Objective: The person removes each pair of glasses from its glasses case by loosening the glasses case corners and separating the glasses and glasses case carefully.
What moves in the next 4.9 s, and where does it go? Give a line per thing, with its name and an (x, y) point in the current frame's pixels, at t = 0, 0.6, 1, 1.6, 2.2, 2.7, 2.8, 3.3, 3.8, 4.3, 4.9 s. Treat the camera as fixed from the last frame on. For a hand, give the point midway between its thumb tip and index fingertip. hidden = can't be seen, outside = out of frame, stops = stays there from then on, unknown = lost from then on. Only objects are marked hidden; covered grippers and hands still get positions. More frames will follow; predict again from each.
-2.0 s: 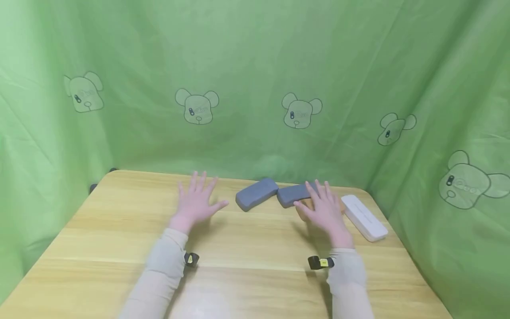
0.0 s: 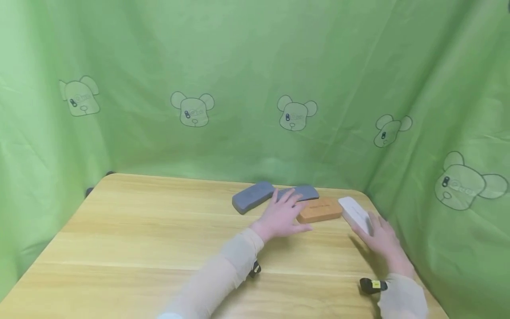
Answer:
white glasses case: (359, 218) (361, 219) (361, 218) (362, 219) (367, 213) (359, 210) (359, 210) (350, 212) (340, 213) (334, 214) (334, 221)
left hand: (323, 213) (340, 219) (344, 221) (345, 223) (348, 219) (350, 214) (350, 213) (346, 209) (338, 208) (335, 210) (337, 217)
right hand: (374, 217) (376, 224) (377, 224) (381, 225) (388, 220) (381, 217) (379, 217) (372, 216) (363, 218) (358, 218) (360, 225)

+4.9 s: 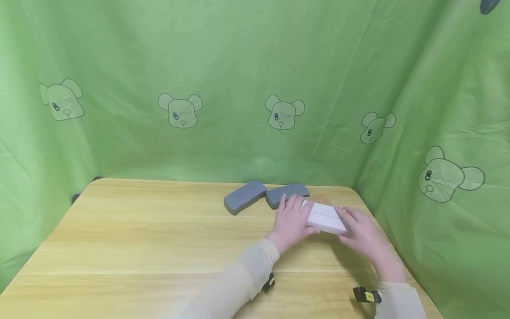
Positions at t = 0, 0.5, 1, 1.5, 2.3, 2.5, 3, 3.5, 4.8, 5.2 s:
white glasses case: (321, 217) (319, 224) (322, 233) (322, 238) (326, 241) stops
left hand: (327, 214) (323, 221) (323, 231) (320, 235) (322, 238) stops
right hand: (349, 220) (347, 224) (347, 232) (346, 236) (352, 239) (352, 239) (352, 239) (352, 240) (346, 240) (345, 240)

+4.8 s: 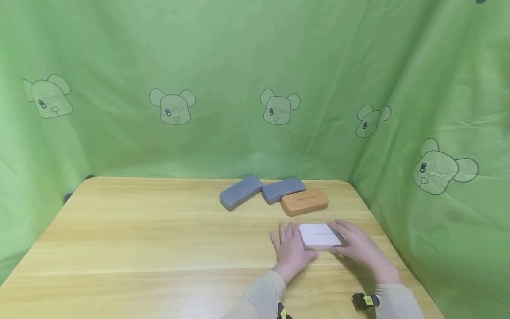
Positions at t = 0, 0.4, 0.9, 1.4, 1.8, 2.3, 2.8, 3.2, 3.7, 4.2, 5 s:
right hand: (342, 234) (341, 234) (341, 234) (344, 230) (344, 227) (345, 225) (345, 224) (345, 216) (349, 210) (351, 210) (351, 215)

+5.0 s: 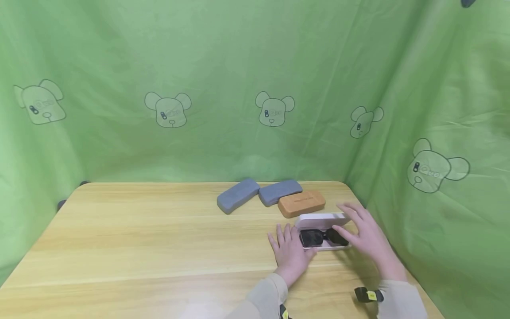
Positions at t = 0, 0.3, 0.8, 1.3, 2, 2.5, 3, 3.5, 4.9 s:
black sunglasses: (324, 237) (324, 237) (324, 237) (324, 238) (324, 238) (324, 238) (326, 237) (329, 235) (345, 241)
right hand: (348, 215) (348, 223) (340, 233) (338, 233) (338, 235) (338, 235) (340, 234) (343, 234) (360, 238)

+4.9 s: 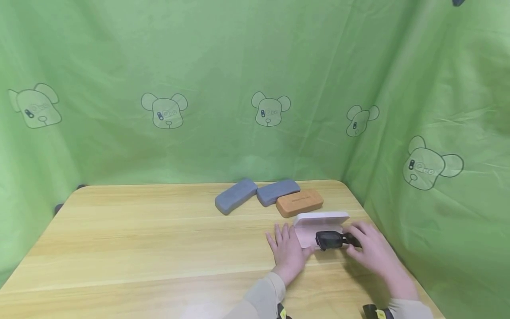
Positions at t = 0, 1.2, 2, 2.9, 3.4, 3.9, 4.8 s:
black sunglasses: (342, 239) (336, 258) stops
right hand: (357, 236) (351, 255) (351, 258) (351, 258) (350, 243) (346, 229) (342, 216)

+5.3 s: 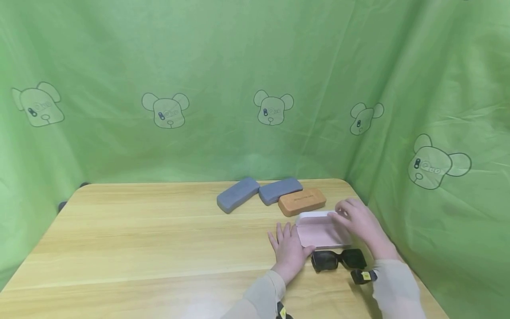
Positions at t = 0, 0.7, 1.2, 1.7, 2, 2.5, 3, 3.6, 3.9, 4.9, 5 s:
right hand: (344, 212) (339, 208) (338, 209) (338, 214) (338, 216) (339, 220) (340, 223) (339, 227) (340, 229) (340, 233) (340, 233)

